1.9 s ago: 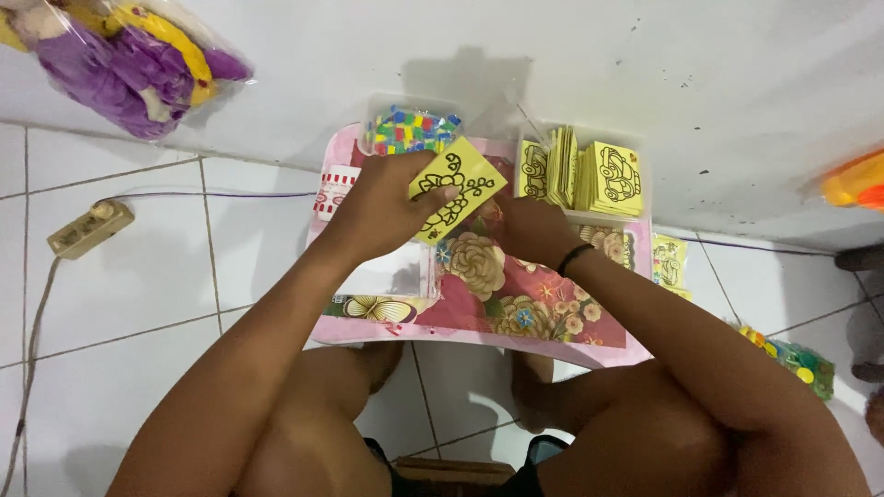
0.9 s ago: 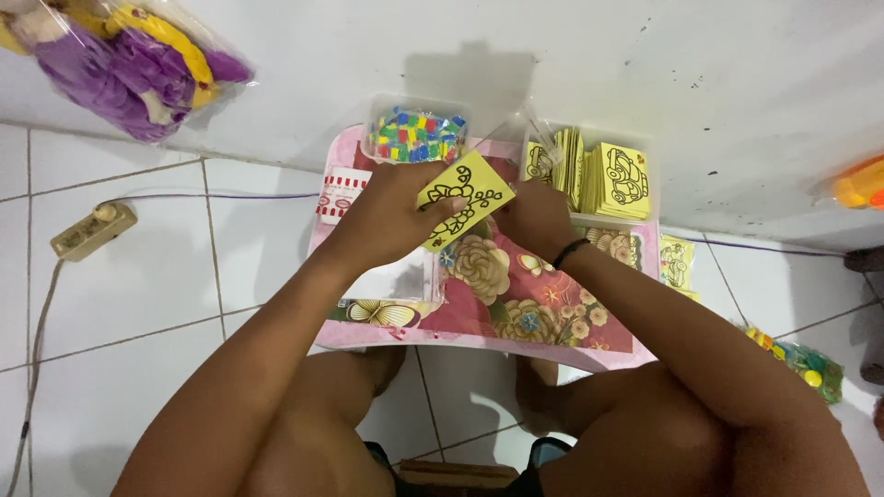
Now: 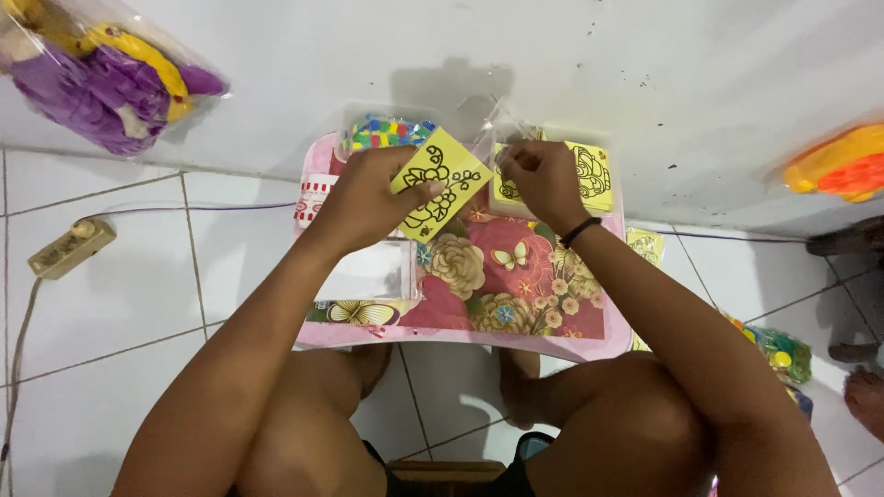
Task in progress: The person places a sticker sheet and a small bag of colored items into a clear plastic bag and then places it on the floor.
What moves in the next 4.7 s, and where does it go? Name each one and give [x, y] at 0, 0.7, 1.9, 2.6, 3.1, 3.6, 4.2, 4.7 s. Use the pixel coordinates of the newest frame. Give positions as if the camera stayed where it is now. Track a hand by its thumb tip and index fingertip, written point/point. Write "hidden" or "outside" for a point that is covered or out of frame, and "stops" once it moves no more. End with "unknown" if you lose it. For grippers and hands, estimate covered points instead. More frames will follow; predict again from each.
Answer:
yellow flower sticker sheet: [437, 184] [433, 189] [428, 190] [428, 192] [428, 193] [432, 201] [443, 227] [452, 238]
clear plastic bag: [456, 164] [453, 170] [446, 169] [448, 170] [451, 171] [452, 181] [467, 207] [475, 222]
left hand: [427, 186]/[434, 177] [420, 190]/[425, 184] [419, 194]/[423, 187] [419, 194]/[423, 181] [421, 196]/[425, 183] [422, 205]/[428, 189] [438, 223]/[445, 204] [444, 222]/[453, 216]
right hand: [506, 164]/[502, 164] [496, 158]/[499, 164] [466, 189]/[471, 187] [485, 189]/[482, 182] [495, 175]/[503, 171] [536, 147]/[532, 140] [564, 162]/[561, 152] [527, 211]/[519, 208]

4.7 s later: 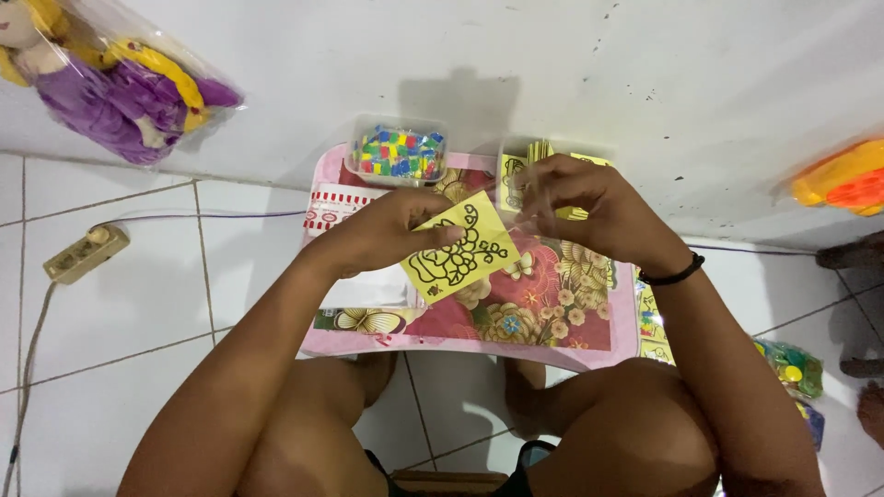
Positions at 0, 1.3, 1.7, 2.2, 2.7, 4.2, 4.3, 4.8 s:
yellow flower sticker sheet: [459, 247] [473, 227] [472, 227] [403, 166] [367, 139] [440, 185] [449, 198] [460, 226]
clear plastic bag: [482, 232] [492, 208] [491, 209] [413, 139] [371, 110] [459, 157] [470, 167] [482, 204]
small bag of colored items: hidden hidden hidden hidden hidden [519, 118] [531, 122] [538, 162]
left hand: [451, 232]/[460, 225] [451, 206]/[466, 208] [456, 204]/[473, 204] [385, 157]/[400, 153] [337, 125]/[356, 132] [435, 179]/[434, 187] [442, 192]/[447, 194] [448, 204]/[460, 204]
right hand: [534, 222]/[526, 219] [580, 173]/[519, 204] [529, 226]/[509, 198] [548, 158]/[547, 160] [453, 193]/[445, 169] [528, 94]/[533, 82] [544, 90]/[559, 71] [568, 131]/[581, 102]

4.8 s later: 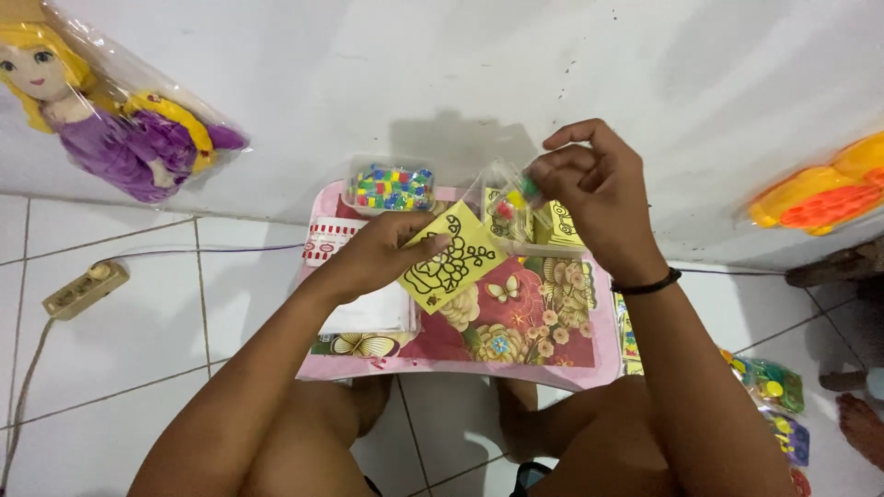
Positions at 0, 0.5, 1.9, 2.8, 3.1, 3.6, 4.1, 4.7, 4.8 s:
yellow flower sticker sheet: [450, 257] [458, 272] [469, 286] [470, 282] [470, 262] [445, 188] [451, 192] [445, 183] [443, 183]
clear plastic bag: [470, 236] [477, 261] [492, 278] [493, 273] [495, 251] [446, 161] [451, 165] [442, 159] [439, 159]
small bag of colored items: [517, 197] [491, 239] [476, 280] [464, 270] [459, 249] [429, 206] [438, 207] stops
left hand: [438, 236]/[449, 237] [461, 246]/[447, 273] [458, 282]/[470, 249] [455, 277]/[467, 238] [453, 255]/[463, 231] [433, 197]/[426, 164] [439, 202]/[431, 175] [444, 203]/[436, 176] [444, 204]/[437, 181]
right hand: [541, 170]/[550, 145] [509, 238]/[506, 201] [495, 271]/[477, 244] [483, 274]/[481, 251] [499, 209]/[492, 216] [492, 216]/[482, 209] [491, 219]/[489, 207] [483, 221]/[491, 218] [483, 221]/[492, 217]

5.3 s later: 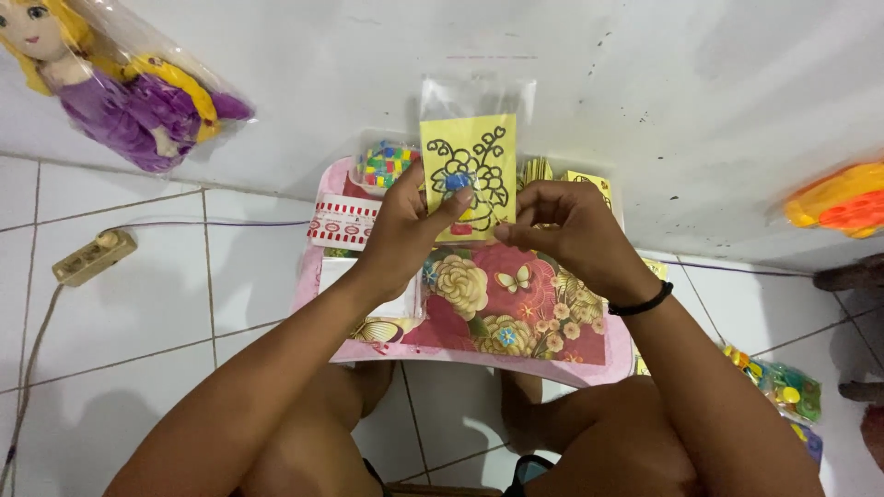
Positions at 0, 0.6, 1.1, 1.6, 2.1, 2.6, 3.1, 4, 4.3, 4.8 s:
yellow flower sticker sheet: [468, 178] [496, 223] [484, 233] [488, 232] [486, 218] [493, 218] [491, 233] [485, 236] [479, 231] [478, 227]
clear plastic bag: [472, 155] [505, 201] [489, 212] [490, 211] [491, 200] [494, 211] [493, 231] [487, 235] [482, 230] [481, 225]
small bag of colored items: [460, 200] [482, 242] [473, 253] [476, 250] [473, 236] [480, 232] [482, 253] [477, 254] [471, 251] [471, 246]
left hand: [467, 193]/[462, 167] [494, 242]/[493, 221] [447, 184]/[430, 157] [442, 181]/[432, 159] [440, 183]/[447, 165] [450, 189]/[456, 169] [452, 204]/[460, 177] [447, 202]/[450, 172] [440, 195]/[442, 163] [434, 193]/[436, 166]
right hand: [503, 234]/[513, 223] [543, 183]/[536, 194] [526, 208]/[515, 203] [534, 199]/[526, 197] [541, 192]/[586, 126] [530, 194]/[536, 184] [533, 198]/[525, 193] [527, 219]/[524, 159] [521, 224]/[515, 207] [519, 220]/[517, 220]

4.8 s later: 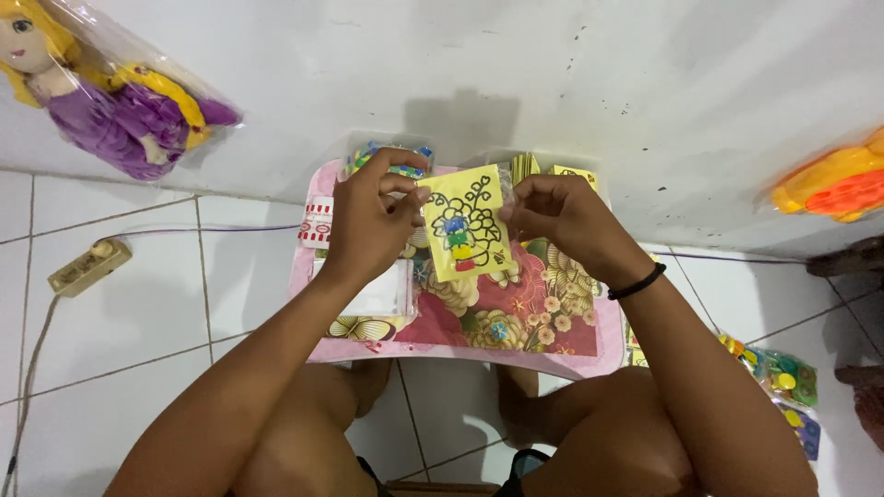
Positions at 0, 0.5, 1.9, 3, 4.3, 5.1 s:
yellow flower sticker sheet: [466, 224] [488, 216] [654, 232] [624, 281] [640, 264] hidden
clear plastic bag: [468, 222] [490, 215] [657, 231] [627, 281] [641, 263] hidden
small bag of colored items: [459, 243] [486, 238] [641, 246] [616, 286] [634, 273] hidden
left hand: [420, 191]/[422, 164] [436, 194]/[437, 171] [560, 290]/[582, 270] [627, 297]/[630, 295] [612, 283]/[614, 285] [556, 290]/[557, 281]
right hand: [506, 217]/[504, 216] [527, 196]/[523, 193] [686, 232]/[685, 235] [646, 280]/[653, 281] [628, 292]/[631, 283] [633, 238]/[652, 259]

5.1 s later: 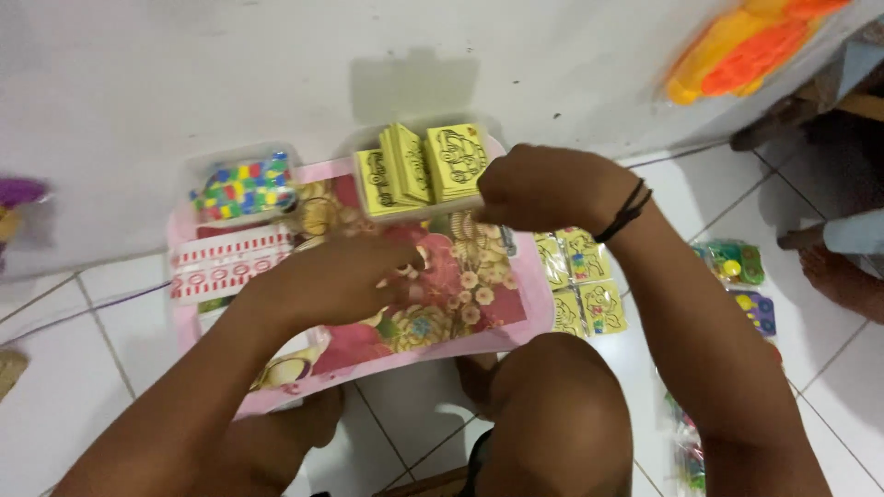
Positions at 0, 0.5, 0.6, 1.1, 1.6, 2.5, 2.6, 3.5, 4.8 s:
yellow fish sticker sheet: hidden hidden hidden hidden [415, 158] [356, 189] [344, 211] [318, 268] [239, 266]
left hand: [404, 293]/[414, 278] [339, 339]/[352, 315] [334, 339]/[345, 320] [313, 344]/[326, 328] [315, 348]/[329, 329] [299, 310]/[312, 297] [294, 298]/[306, 296] [270, 287]/[288, 257] [213, 288]/[226, 239]
right hand: [476, 208]/[508, 221] [412, 318]/[429, 313] [407, 320]/[413, 310] [416, 196]/[418, 182] [426, 189]/[439, 190] [379, 179]/[378, 168] [377, 181]/[362, 170] [352, 255]/[335, 247] [331, 314]/[313, 314]

